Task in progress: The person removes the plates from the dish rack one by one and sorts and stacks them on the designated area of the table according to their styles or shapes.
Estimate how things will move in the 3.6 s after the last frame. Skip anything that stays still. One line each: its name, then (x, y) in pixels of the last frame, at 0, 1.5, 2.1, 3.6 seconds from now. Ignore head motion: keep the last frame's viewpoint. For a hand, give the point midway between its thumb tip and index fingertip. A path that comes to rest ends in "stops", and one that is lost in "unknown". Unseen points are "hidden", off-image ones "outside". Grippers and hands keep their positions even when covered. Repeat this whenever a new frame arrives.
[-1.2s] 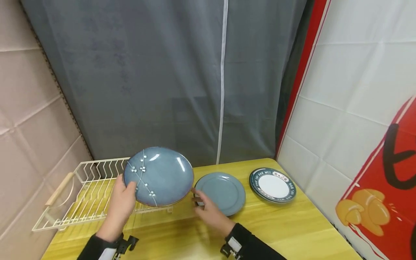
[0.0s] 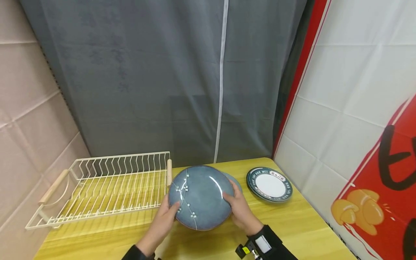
blue plate with white blossom pattern: (202, 197) (218, 190) stops
left hand: (178, 196) (159, 207) (158, 208) (158, 210)
right hand: (226, 186) (243, 189) (242, 191) (240, 186)

